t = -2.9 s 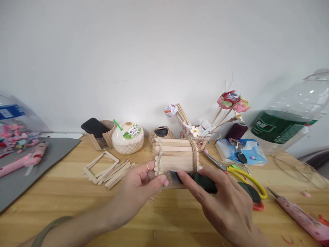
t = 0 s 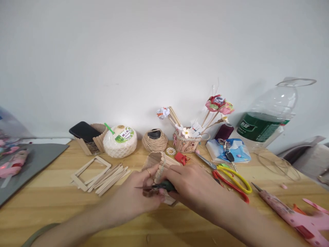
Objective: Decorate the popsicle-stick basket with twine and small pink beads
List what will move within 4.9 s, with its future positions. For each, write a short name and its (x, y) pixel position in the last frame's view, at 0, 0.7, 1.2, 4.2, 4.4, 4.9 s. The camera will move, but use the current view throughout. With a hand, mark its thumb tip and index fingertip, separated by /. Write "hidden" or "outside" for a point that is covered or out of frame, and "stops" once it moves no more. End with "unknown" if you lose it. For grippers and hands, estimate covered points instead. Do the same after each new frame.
popsicle-stick basket: (160, 172) (163, 182) (168, 180) stops
dark green utility knife: (167, 186) (178, 170) (205, 161) (203, 202) (202, 199) (204, 195)
left hand: (166, 194)/(174, 175) (160, 185)/(164, 162) (156, 181)/(161, 161) (159, 195)/(161, 198) (160, 191)/(161, 193) (159, 188)/(160, 190)
right hand: (167, 186)/(162, 185) (172, 179)/(170, 178) (188, 155)/(188, 155) (198, 197)/(184, 191) (196, 193)/(183, 188) (193, 189)/(183, 182)

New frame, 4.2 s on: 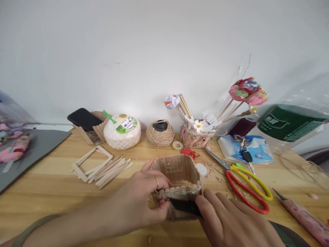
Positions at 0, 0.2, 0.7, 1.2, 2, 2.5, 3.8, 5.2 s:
dark green utility knife: (221, 216) (220, 213) (224, 208) (221, 206) (222, 204) (218, 183) (189, 213) (181, 202)
left hand: (165, 200)/(166, 204) (166, 195)/(167, 198) (165, 191)/(166, 194) (167, 191)/(169, 195) (168, 192)/(168, 198) (163, 180)/(167, 185) (167, 186)/(169, 192) (167, 182)/(166, 195)
right hand: (214, 209)/(195, 197) (213, 204)/(195, 193) (208, 199)/(194, 186) (203, 198)/(196, 196) (200, 195)/(193, 186) (207, 180)/(203, 178) (185, 205)/(178, 202) (188, 204)/(182, 208)

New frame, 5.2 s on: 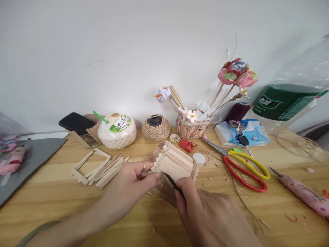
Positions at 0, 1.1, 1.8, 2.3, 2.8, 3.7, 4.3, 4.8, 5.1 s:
popsicle-stick basket: (172, 170) (171, 169) (172, 170) (172, 170) (172, 170) (168, 183) (166, 199) (163, 199) (162, 199)
dark green utility knife: (178, 190) (175, 183) (172, 186) (182, 195) (185, 192) (208, 196) (192, 177) (211, 162) (211, 169)
left hand: (163, 173)/(163, 185) (161, 173)/(158, 186) (162, 175)/(163, 187) (164, 180)/(171, 187) (162, 177)/(163, 189) (156, 170)/(152, 182) (156, 173)/(147, 184) (156, 169)/(149, 180) (157, 169)/(149, 180)
right hand: (184, 191)/(179, 196) (188, 199)/(175, 185) (188, 202)/(175, 191) (193, 199)/(177, 193) (189, 194)/(177, 188) (191, 194)/(191, 183) (186, 176)/(184, 178) (174, 178)/(169, 178) (176, 186)/(171, 186)

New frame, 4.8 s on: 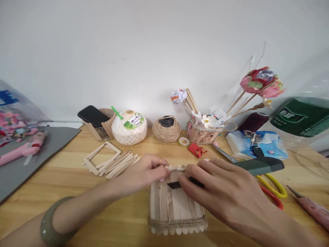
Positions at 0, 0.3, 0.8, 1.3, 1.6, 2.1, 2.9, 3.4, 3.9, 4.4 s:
popsicle-stick basket: (176, 202) (175, 201) (175, 202) (176, 201) (178, 192) (180, 149) (180, 149) (182, 151) (184, 154) (182, 155)
dark green utility knife: (231, 172) (231, 179) (230, 174) (227, 169) (216, 176) (223, 190) (263, 224) (271, 226) (279, 222) (229, 191)
left hand: (169, 171)/(162, 180) (170, 171)/(162, 181) (170, 171)/(163, 181) (169, 170)/(162, 181) (170, 167)/(163, 178) (178, 167)/(176, 152) (178, 169)/(174, 155) (179, 170)/(179, 158) (179, 170)/(182, 152) (178, 170)/(178, 154)
right hand: (191, 183)/(183, 181) (194, 191)/(184, 190) (190, 184)/(181, 181) (189, 181)/(183, 182) (197, 169)/(196, 177) (213, 183)/(211, 183) (215, 188)/(205, 200) (218, 191)/(204, 200) (212, 194)/(201, 195) (207, 179)/(209, 179)

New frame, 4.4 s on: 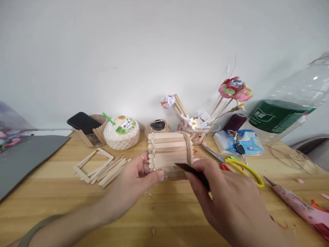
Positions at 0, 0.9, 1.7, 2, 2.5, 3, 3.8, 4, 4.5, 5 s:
popsicle-stick basket: (171, 155) (171, 156) (175, 169) (173, 183) (172, 192) (167, 207) (160, 217) (159, 217) (160, 220) (159, 224)
dark green utility knife: (208, 183) (197, 200) (234, 174) (230, 175) (221, 183) (216, 178) (232, 196) (234, 195) (235, 193) (234, 191)
left hand: (167, 168)/(168, 154) (166, 167)/(167, 158) (159, 159)/(164, 174) (157, 160)/(167, 164) (158, 159)/(167, 161) (160, 158)/(169, 166) (164, 163)/(170, 175) (164, 163)/(170, 175) (166, 167)/(171, 176) (167, 173)/(171, 180)
right hand: (190, 174)/(193, 174) (186, 194)/(173, 189) (207, 158)/(208, 160) (202, 161)/(211, 170) (194, 165)/(196, 165) (196, 170)/(190, 175) (179, 184)/(176, 190) (178, 186)/(174, 190) (180, 193)/(174, 200) (178, 195)/(177, 207)

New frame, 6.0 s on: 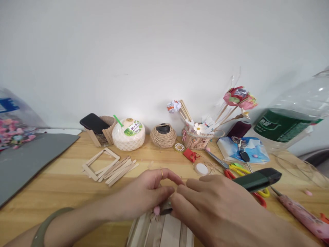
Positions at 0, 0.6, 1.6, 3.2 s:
dark green utility knife: (231, 188) (245, 195) (229, 183) (243, 198)
left hand: (177, 188)/(182, 188) (174, 178)/(178, 180) (178, 188)/(182, 183) (173, 182)/(181, 176)
right hand: (176, 206)/(183, 218) (181, 202)/(181, 210) (176, 202)/(178, 209) (185, 201)/(191, 211)

